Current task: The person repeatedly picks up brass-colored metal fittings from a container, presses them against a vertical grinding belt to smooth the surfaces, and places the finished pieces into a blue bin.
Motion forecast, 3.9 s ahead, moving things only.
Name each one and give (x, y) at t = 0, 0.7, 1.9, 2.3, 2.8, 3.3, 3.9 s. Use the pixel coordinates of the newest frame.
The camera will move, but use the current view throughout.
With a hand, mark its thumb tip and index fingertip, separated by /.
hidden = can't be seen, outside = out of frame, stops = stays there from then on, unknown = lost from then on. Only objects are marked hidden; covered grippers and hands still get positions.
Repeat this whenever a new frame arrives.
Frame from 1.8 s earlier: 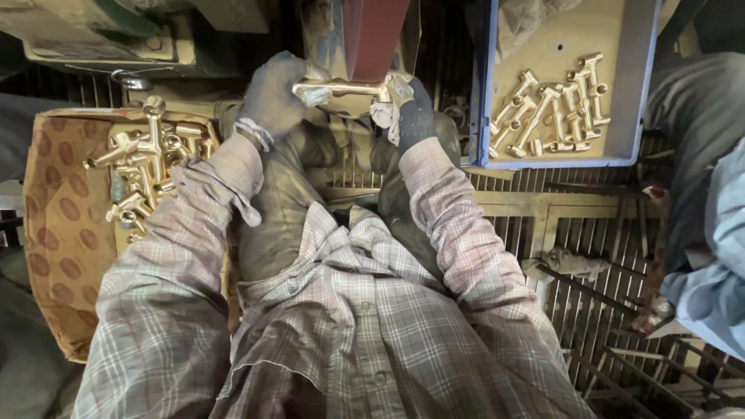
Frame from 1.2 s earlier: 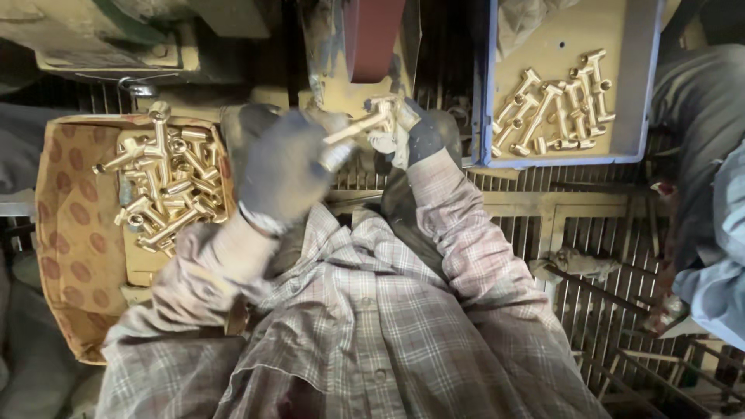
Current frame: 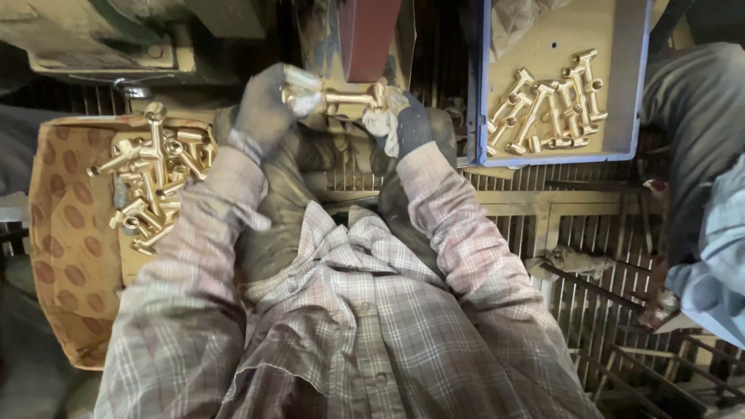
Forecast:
brass tap fitting: (338, 98) (340, 102) (346, 89) (341, 93) (345, 112) (341, 92) (345, 96)
left hand: (317, 100)/(314, 88) (321, 110)/(314, 95) (310, 97)/(317, 75) (310, 96)/(312, 88) (308, 129)/(312, 108) (323, 113)/(314, 88) (312, 102)/(317, 86)
right hand: (394, 94)/(385, 89) (401, 80)/(401, 64) (413, 74)/(392, 69) (393, 92)/(385, 78) (396, 101)/(387, 85) (400, 72)/(395, 60) (405, 81)/(393, 79)

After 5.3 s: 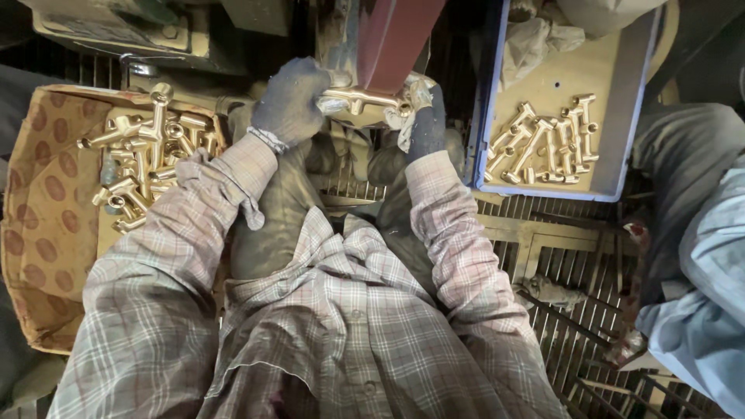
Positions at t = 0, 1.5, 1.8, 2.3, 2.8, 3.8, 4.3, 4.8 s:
brass tap fitting: (363, 99) (299, 151) (112, 186) (90, 235) stops
brass tap fitting: (553, 178) (553, 178) (553, 178) (553, 178) (553, 178) (554, 188) (538, 177) (501, 191)
left hand: (325, 106)/(339, 86) (320, 208)/(334, 185) (151, 189)/(163, 173) (330, 161)/(345, 153) (396, 172)/(400, 171) (396, 171)/(399, 172) (398, 168)/(402, 171) (420, 185)/(418, 155)
right hand: (420, 86)/(409, 78) (400, 118)/(379, 119) (399, 119)/(381, 122) (407, 122)/(389, 124) (488, 146)/(475, 137) (528, 198)/(524, 186) (523, 181)/(536, 175) (499, 204)/(499, 186)

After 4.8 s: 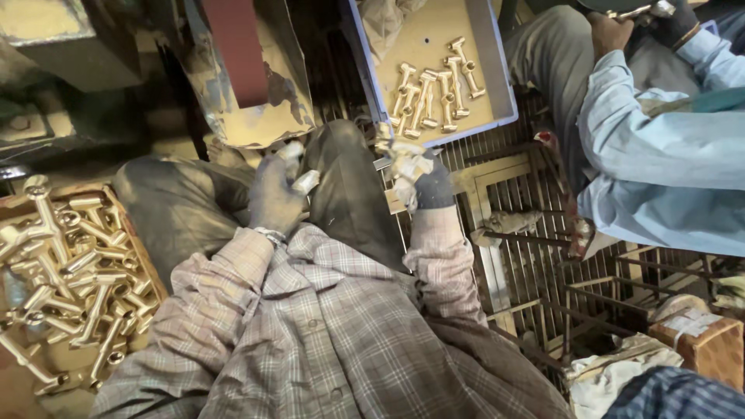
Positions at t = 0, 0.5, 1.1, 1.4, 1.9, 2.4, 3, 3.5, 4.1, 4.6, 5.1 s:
brass tap fitting: (396, 151) (282, 206) (246, 203) (257, 196) (212, 141) (209, 132) (202, 136) (210, 129) (213, 157) (202, 127) (217, 132)
left hand: (315, 177)/(300, 149) (286, 227)/(276, 211) (253, 220)/(238, 209) (230, 228)/(226, 208) (198, 155)/(185, 147) (189, 146)/(185, 132) (196, 151)/(173, 122) (184, 145)/(185, 136) (186, 180)/(183, 150) (184, 141)/(176, 126) (184, 134)/(187, 132)
right hand: (398, 164)/(395, 147) (353, 158)/(343, 136) (366, 167)/(361, 152) (319, 147)/(300, 125) (284, 115)/(272, 109) (273, 115)/(267, 116) (274, 108)/(260, 107) (278, 115)/(270, 112) (296, 116)/(276, 109) (276, 101)/(269, 90) (275, 109)/(267, 101)

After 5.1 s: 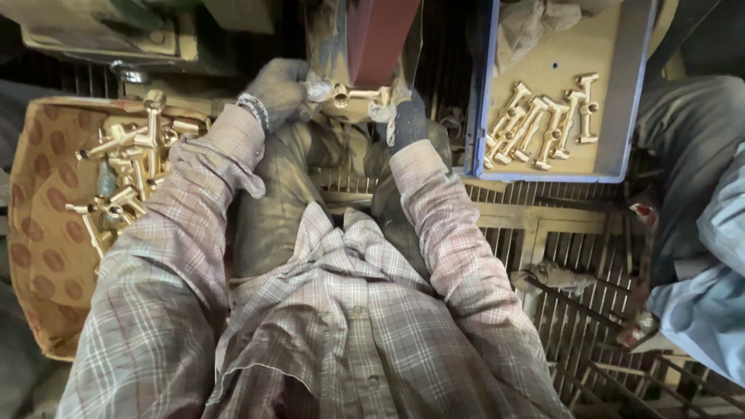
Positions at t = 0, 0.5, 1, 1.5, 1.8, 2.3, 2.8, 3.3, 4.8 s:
brass tap fitting: (352, 94) (359, 87) (347, 93) (364, 122) (357, 102) (345, 95) (340, 97) (348, 87) (351, 97)
left hand: (321, 86)/(323, 86) (327, 97)/(320, 87) (310, 93)/(317, 86) (317, 127)/(335, 100) (332, 110)/(319, 100) (320, 94)/(317, 83) (318, 86)/(324, 89) (329, 92)/(323, 73) (322, 81)/(322, 82)
right hand: (397, 88)/(392, 78) (415, 85)/(406, 70) (401, 104)/(401, 91) (421, 105)/(407, 97) (414, 80)/(410, 67) (401, 91)/(395, 78) (398, 92)/(385, 95) (402, 80)/(397, 70) (402, 89)/(394, 90)

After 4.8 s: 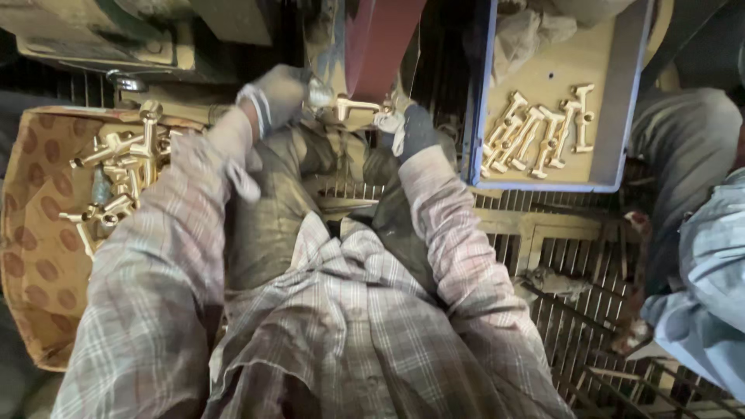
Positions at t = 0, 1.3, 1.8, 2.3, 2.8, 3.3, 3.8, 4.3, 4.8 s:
brass tap fitting: (352, 106) (360, 98) (356, 102) (405, 148) (406, 193) (403, 183) (380, 162) (391, 176) (360, 152)
left hand: (324, 91)/(324, 92) (324, 107)/(329, 82) (317, 103)/(323, 93) (368, 141)/(377, 131) (387, 208)/(388, 208) (379, 200)/(384, 194) (357, 172)/(354, 138) (401, 209)/(392, 151) (342, 163)/(335, 137)
right hand: (401, 99)/(393, 99) (426, 86)/(419, 89) (400, 95)/(394, 88) (457, 119)/(448, 112) (458, 198)/(466, 184) (468, 176)/(471, 162) (437, 134)/(416, 123) (403, 146)/(384, 116) (416, 129)/(395, 132)

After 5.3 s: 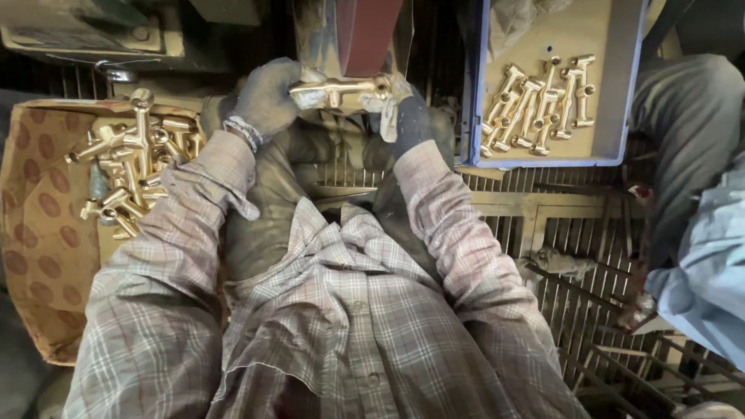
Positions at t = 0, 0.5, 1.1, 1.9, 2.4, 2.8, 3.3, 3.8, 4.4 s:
brass tap fitting: (342, 88) (339, 113) (337, 96) (347, 126) (366, 151) (389, 183) (377, 172) (343, 97) (341, 89)
left hand: (316, 96)/(313, 79) (304, 116)/(313, 109) (311, 105)/(311, 88) (295, 168)/(295, 151) (318, 173)/(326, 141) (344, 194)/(357, 174) (333, 181)/(346, 152) (316, 108)/(310, 94) (301, 97)/(309, 84)
right hand: (401, 90)/(390, 89) (401, 98)/(385, 99) (400, 96)/(382, 87) (435, 140)/(464, 114) (457, 143)/(453, 98) (453, 148)/(423, 158) (454, 141)/(407, 149) (398, 87)/(400, 71) (394, 90)/(392, 75)

